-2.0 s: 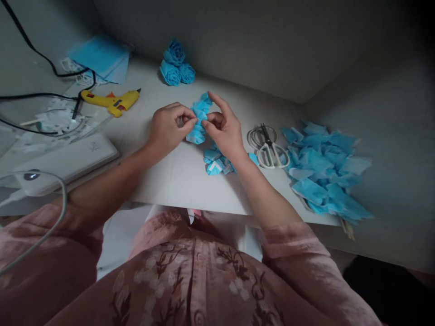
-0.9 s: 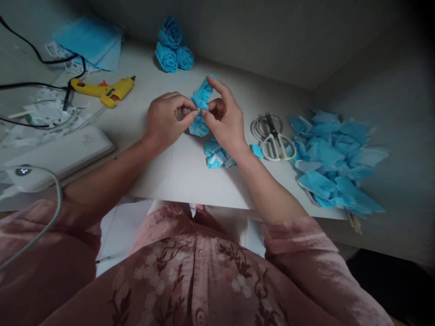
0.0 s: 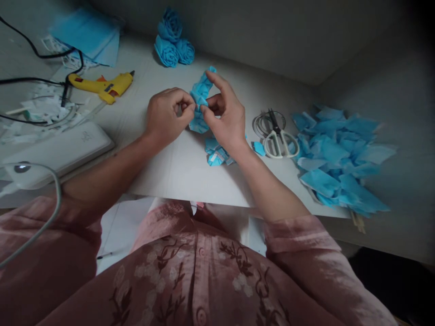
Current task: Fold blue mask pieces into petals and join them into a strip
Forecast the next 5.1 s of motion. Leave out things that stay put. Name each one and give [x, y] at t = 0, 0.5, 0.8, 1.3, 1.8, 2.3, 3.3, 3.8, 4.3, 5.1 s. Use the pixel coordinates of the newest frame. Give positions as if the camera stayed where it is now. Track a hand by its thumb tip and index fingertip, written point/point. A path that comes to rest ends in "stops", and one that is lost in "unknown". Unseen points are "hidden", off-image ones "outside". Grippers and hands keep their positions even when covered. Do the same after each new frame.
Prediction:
strip of joined blue petals: [201, 99] [199, 104] [201, 110] [196, 108] [200, 104] [200, 104] [201, 106] [200, 100] stops
left hand: [201, 104]/[189, 109] [199, 98]/[186, 110] [199, 109]/[189, 114] [201, 105]/[185, 112] [199, 99]/[186, 105] [202, 111]/[192, 110] stops
right hand: [197, 101]/[201, 71] [200, 98]/[205, 71] [195, 106]/[200, 76] [204, 103]/[205, 76] [200, 101]/[204, 73] [196, 107]/[199, 74] [195, 104]/[199, 80] [198, 107]/[199, 71] stops

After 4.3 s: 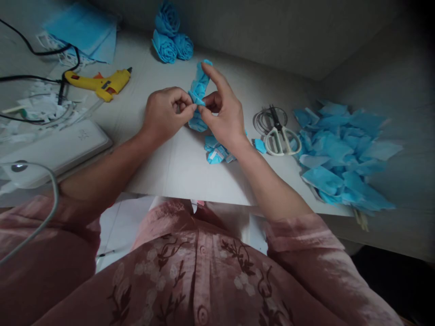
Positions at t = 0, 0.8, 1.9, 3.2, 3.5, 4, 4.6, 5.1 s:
strip of joined blue petals: [198, 96] [199, 98] [201, 101] [199, 100] [199, 101] [199, 107] [203, 100] [201, 100]
left hand: [198, 107]/[189, 109] [198, 108]/[189, 109] [186, 86]/[185, 94] [194, 100]/[189, 106] [199, 102]/[192, 107] [198, 106]/[189, 113] [186, 91]/[182, 98] [195, 109]/[193, 111]
right hand: [196, 103]/[196, 65] [194, 103]/[198, 66] [200, 98]/[209, 67] [225, 71]/[216, 92] [197, 100]/[207, 110] [198, 103]/[212, 115] [201, 94]/[216, 109] [194, 99]/[209, 114]

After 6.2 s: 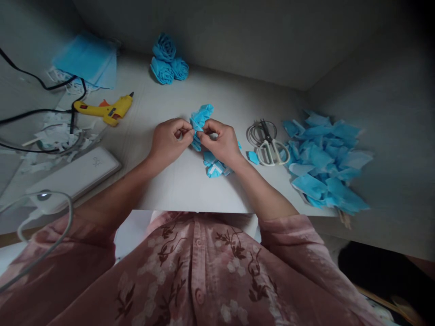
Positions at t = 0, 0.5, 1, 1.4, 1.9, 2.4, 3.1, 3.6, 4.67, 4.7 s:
small white tape backing piece: hidden [198, 123] [195, 125] [194, 125] hidden hidden hidden [197, 124] [192, 130] [192, 129]
left hand: [190, 133]/[191, 136] [181, 119]/[182, 124] [189, 125]/[185, 127] [190, 125]/[186, 127] [189, 128]/[187, 114] [198, 129]/[194, 115] [197, 129]/[192, 113] [194, 125]/[187, 104] [194, 130]/[187, 107] [193, 130]/[186, 107]
right hand: [197, 133]/[201, 136] [199, 123]/[209, 131] [200, 122]/[202, 129] [201, 126]/[199, 131] [197, 129]/[194, 132] [196, 130]/[197, 134] [196, 130]/[195, 133] [213, 110]/[212, 111] [199, 127]/[199, 106] [200, 127]/[200, 106]

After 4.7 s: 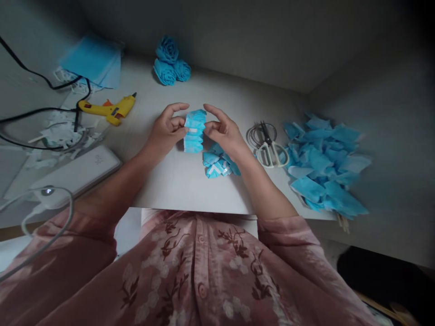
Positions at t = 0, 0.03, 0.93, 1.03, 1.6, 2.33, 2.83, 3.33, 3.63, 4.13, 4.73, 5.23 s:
left hand: [194, 131]/[188, 108] [193, 131]/[187, 108] [192, 133]/[193, 134] [192, 133]/[193, 134] [190, 132]/[191, 135] [193, 122]/[187, 132] [193, 135]/[186, 139] [189, 132]/[183, 137] [186, 123]/[187, 129] [189, 131]/[192, 133] [190, 132]/[190, 134] [193, 132]/[191, 133]
right hand: [199, 128]/[200, 107] [200, 128]/[200, 107] [197, 128]/[199, 105] [196, 128]/[198, 107] [194, 129]/[196, 109] [199, 126]/[198, 108] [192, 133]/[194, 113] [197, 128]/[196, 111] stops

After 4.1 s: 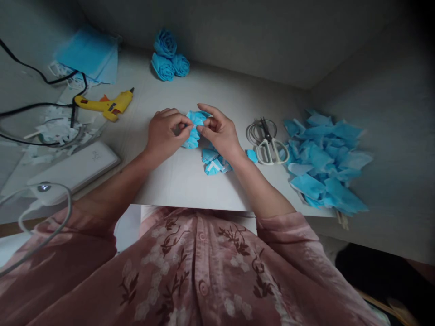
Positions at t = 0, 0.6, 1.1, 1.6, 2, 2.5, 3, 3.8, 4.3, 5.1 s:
strip of joined blue petals: [194, 128] [195, 125] [195, 126] [199, 124] [199, 123] [198, 122] [197, 126] [197, 127] [209, 116] [208, 118]
small white tape backing piece: hidden hidden hidden hidden hidden hidden hidden [192, 122] [177, 108] [151, 86]
left hand: [188, 127]/[191, 129] [189, 128]/[189, 130] [192, 128]/[190, 130] [191, 131]/[189, 133] [192, 131]/[189, 133] [188, 126]/[188, 131] [191, 128]/[191, 129] [184, 126]/[187, 126] [172, 114]/[171, 113] [149, 83]/[140, 97]
right hand: [193, 125]/[195, 107] [193, 124]/[194, 106] [192, 125]/[194, 106] [190, 127]/[191, 107] [192, 127]/[193, 106] [192, 125]/[195, 103] [193, 124]/[198, 103] [195, 121]/[200, 101] [216, 114]/[220, 93] [227, 130]/[221, 118]

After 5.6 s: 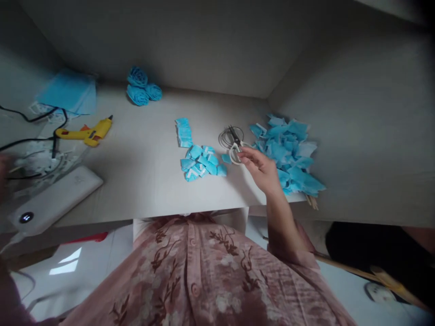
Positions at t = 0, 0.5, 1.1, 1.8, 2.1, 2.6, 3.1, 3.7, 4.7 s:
yellow hot glue gun: [89, 134] [89, 134] [105, 134] [122, 139] stops
small heap of folded blue petals: [200, 163] [200, 163] [200, 163] [200, 163] [200, 163] [200, 163] [200, 163] [196, 165] [194, 178]
right hand: [241, 157]/[237, 149] [233, 169]/[229, 161] [236, 165]/[233, 159] [239, 163]/[238, 157] [237, 164]/[235, 159] [243, 164]/[238, 155] [227, 158]/[221, 149] [208, 164]/[202, 159] [193, 153]/[186, 147]

